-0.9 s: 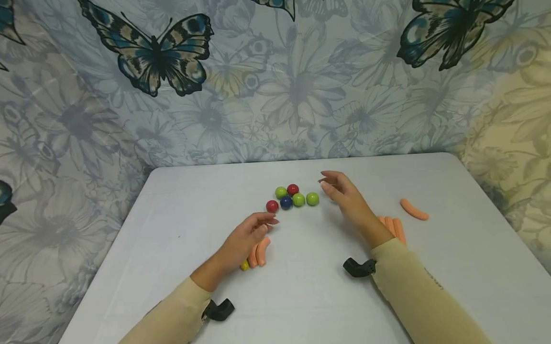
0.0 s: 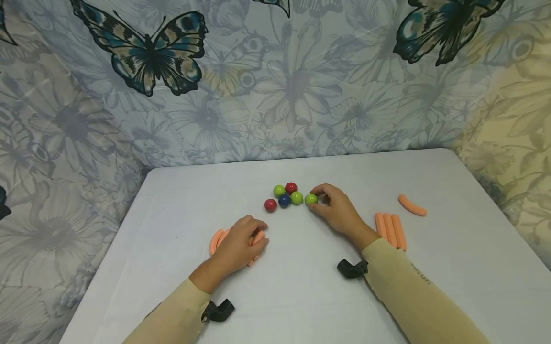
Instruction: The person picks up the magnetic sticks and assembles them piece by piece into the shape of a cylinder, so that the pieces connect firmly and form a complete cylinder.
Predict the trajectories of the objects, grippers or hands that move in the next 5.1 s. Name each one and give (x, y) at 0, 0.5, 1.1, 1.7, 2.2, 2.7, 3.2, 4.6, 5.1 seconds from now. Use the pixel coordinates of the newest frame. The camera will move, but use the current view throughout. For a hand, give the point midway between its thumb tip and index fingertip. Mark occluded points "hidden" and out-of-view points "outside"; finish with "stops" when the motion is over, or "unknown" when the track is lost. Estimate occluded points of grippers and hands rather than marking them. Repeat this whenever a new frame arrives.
green magnetic ball: (311, 200) (316, 206) (323, 216) (326, 217) (316, 225) (312, 231) (320, 230) (330, 234) (330, 240)
curved pink magnetic stick: (257, 240) (259, 238) (269, 226) (288, 236) (293, 237) (294, 237) (300, 232) (314, 230) (317, 228)
left hand: (274, 235) (270, 239) (282, 225) (300, 230) (307, 232) (305, 236) (289, 218) (280, 202) (281, 214)
right hand: (318, 200) (322, 207) (328, 216) (328, 218) (321, 227) (316, 234) (323, 232) stops

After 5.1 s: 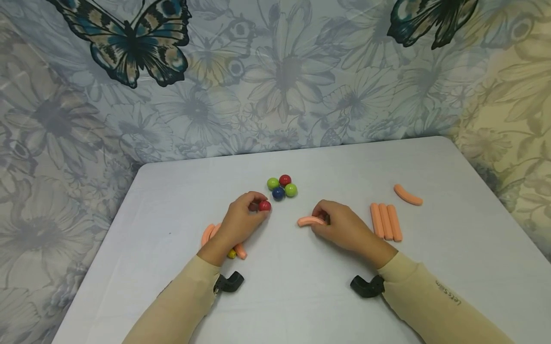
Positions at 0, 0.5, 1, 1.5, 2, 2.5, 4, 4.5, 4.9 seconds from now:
green magnetic ball: (325, 232) (325, 238) (322, 244) (326, 243) (323, 240) (324, 238) (329, 241) (333, 246) (330, 247)
red magnetic ball: (264, 206) (274, 215) (287, 224) (293, 222) (305, 209) (310, 207) (309, 211) (308, 216) (305, 216)
curved pink magnetic stick: (311, 221) (309, 219) (305, 223) (309, 222) (318, 215) (322, 213) (321, 216) (320, 220) (318, 220)
curved pink magnetic stick: (240, 251) (240, 251) (240, 251) (240, 251) (240, 251) (240, 251) (247, 243) (261, 234) (272, 232)
left hand: (275, 207) (285, 216) (297, 225) (295, 224) (280, 207) (262, 186) (262, 238) (276, 226) (287, 226)
right hand: (319, 224) (318, 222) (313, 227) (318, 223) (325, 213) (328, 211) (327, 215) (325, 220) (321, 221)

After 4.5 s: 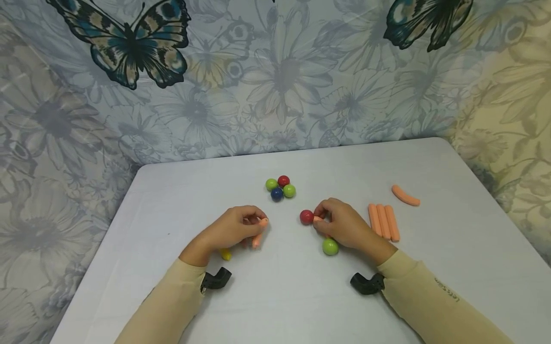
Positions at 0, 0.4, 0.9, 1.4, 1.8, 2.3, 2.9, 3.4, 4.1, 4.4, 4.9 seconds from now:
green magnetic ball: (331, 247) (328, 247) (323, 252) (320, 252) (315, 247) (314, 254) stops
red magnetic ball: (307, 217) (303, 217) (296, 221) (302, 219) (315, 213) (327, 217) stops
blue magnetic ball: (277, 194) (277, 194) (277, 194) (277, 194) (277, 194) (277, 194) (277, 194) (277, 194) (271, 202) (271, 208) (281, 216)
curved pink magnetic stick: (319, 221) (316, 220) (309, 224) (313, 223) (323, 239) (328, 246) stops
curved pink magnetic stick: (258, 232) (270, 230) (278, 232) (284, 227) (295, 210) (308, 213) stops
left hand: (275, 226) (286, 227) (293, 227) (290, 222) (280, 214) (267, 203) (255, 184) (268, 181) (284, 195) (284, 208) (293, 216)
right hand: (323, 221) (319, 221) (312, 226) (316, 221) (321, 215) stops

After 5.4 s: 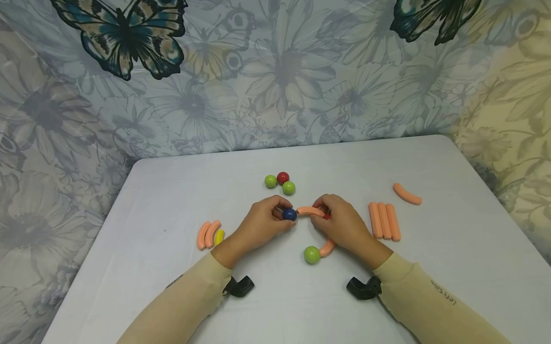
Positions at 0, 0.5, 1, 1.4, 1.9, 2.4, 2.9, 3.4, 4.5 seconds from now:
green magnetic ball: (312, 255) (307, 257) (305, 253) (291, 243) (287, 239) stops
red magnetic ball: (327, 216) (326, 218) (325, 226) (325, 232) stops
curved pink magnetic stick: (328, 247) (325, 249) (326, 249) (313, 248) (308, 248) stops
curved yellow magnetic stick: (219, 238) (219, 238) (219, 238) (219, 238) (219, 238) (219, 238) (219, 238) (219, 238) (244, 244)
left hand: (301, 217) (300, 218) (316, 258) (301, 246) (297, 241) (280, 210) (232, 178) (215, 202) (252, 241)

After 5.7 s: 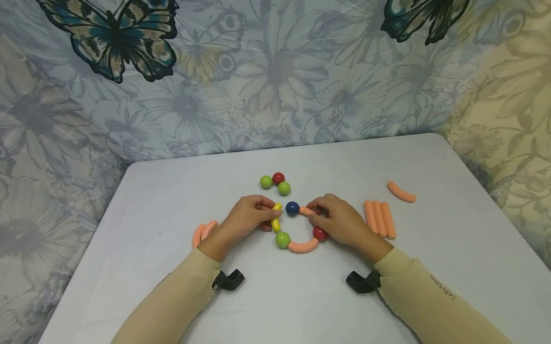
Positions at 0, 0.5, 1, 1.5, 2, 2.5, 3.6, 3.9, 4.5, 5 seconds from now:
red magnetic ball: (319, 233) (319, 233) (319, 233) (319, 233) (319, 233) (310, 231) stops
left hand: (286, 212) (289, 213) (290, 214) (291, 216) (289, 218) (280, 218) (295, 226) stops
right hand: (316, 214) (317, 213) (316, 213) (316, 213) (316, 213) (308, 215) (310, 225) stops

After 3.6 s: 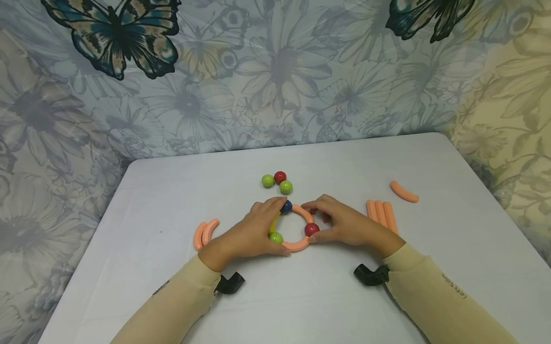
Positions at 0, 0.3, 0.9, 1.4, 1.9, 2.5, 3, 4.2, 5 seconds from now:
straight pink magnetic stick: (391, 218) (391, 218) (391, 218) (391, 218) (391, 218) (391, 218) (391, 218) (393, 215) (377, 195)
right hand: (312, 224) (312, 224) (311, 224) (311, 223) (311, 223) (335, 197) (402, 193) (401, 207) (390, 190)

